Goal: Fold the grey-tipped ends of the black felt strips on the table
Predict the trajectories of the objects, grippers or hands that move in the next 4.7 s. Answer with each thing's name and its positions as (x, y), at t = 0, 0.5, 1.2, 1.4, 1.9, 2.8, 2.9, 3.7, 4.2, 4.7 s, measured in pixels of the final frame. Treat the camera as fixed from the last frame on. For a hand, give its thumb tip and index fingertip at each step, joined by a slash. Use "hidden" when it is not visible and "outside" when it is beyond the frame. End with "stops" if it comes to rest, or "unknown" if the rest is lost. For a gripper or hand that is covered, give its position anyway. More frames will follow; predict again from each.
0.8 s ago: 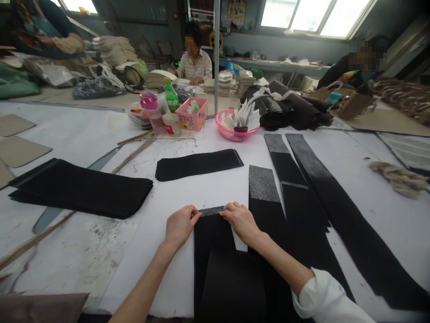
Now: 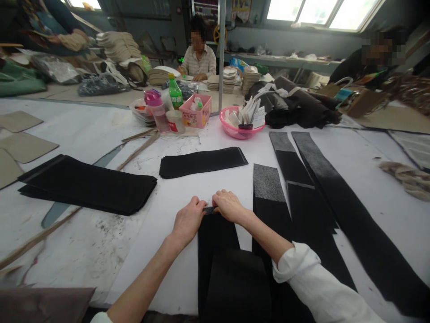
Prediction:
left hand: (204, 211)/(205, 207) (205, 212)/(204, 214) (203, 214)/(205, 213) (201, 216)/(206, 213) (200, 216)/(204, 212) (199, 222)/(206, 214) (201, 222)/(207, 214) (204, 221)/(212, 211) (209, 220)/(216, 210) (212, 219)/(221, 210)
right hand: (215, 209)/(216, 205) (214, 211)/(212, 211) (216, 211)/(209, 210) (216, 211)/(207, 210) (214, 212)/(208, 210) (214, 214)/(209, 211) (213, 214)/(209, 211) (221, 213)/(220, 212) (226, 211)/(223, 211) (226, 212)/(224, 211)

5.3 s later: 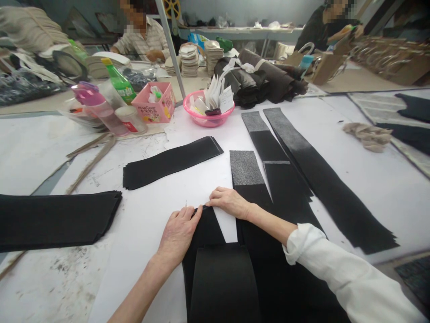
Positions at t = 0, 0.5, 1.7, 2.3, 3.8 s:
left hand: (192, 220)/(202, 208) (194, 219)/(204, 206) (194, 218)/(204, 206) (188, 222)/(194, 209) (187, 216)/(189, 218)
right hand: (211, 206)/(208, 206) (212, 205)/(207, 206) (217, 203)/(206, 204) (212, 209)/(205, 205) (193, 214)/(195, 212)

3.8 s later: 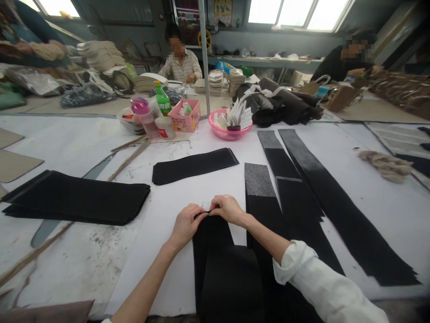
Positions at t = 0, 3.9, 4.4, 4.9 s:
black felt strip with grey tip: (216, 262) (189, 167) (192, 166) (195, 164)
right hand: (210, 213)/(212, 212) (233, 153)/(235, 156) (231, 155)/(236, 156) (248, 167)/(249, 166)

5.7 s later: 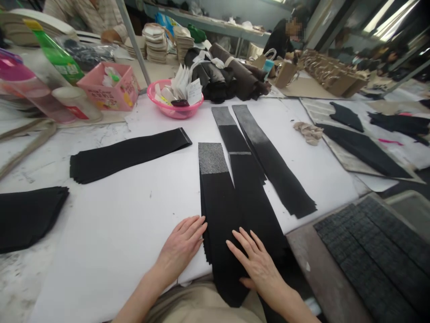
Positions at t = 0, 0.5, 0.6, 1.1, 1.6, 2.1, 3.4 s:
black felt strip with wide grey tip: (220, 215) (220, 215) (220, 215) (230, 216) (216, 221) (215, 224) (216, 225)
left hand: (200, 237)/(209, 225) (200, 239)/(208, 227) (200, 239)/(208, 227) (204, 237)/(210, 234) (210, 217)/(213, 202) (209, 213)/(214, 206) (205, 253)/(206, 239)
right hand: (245, 274)/(227, 242) (248, 286)/(239, 289) (248, 288)/(241, 294) (289, 251)/(289, 257) (238, 259)/(235, 268) (235, 205)/(231, 206) (234, 237)/(231, 238)

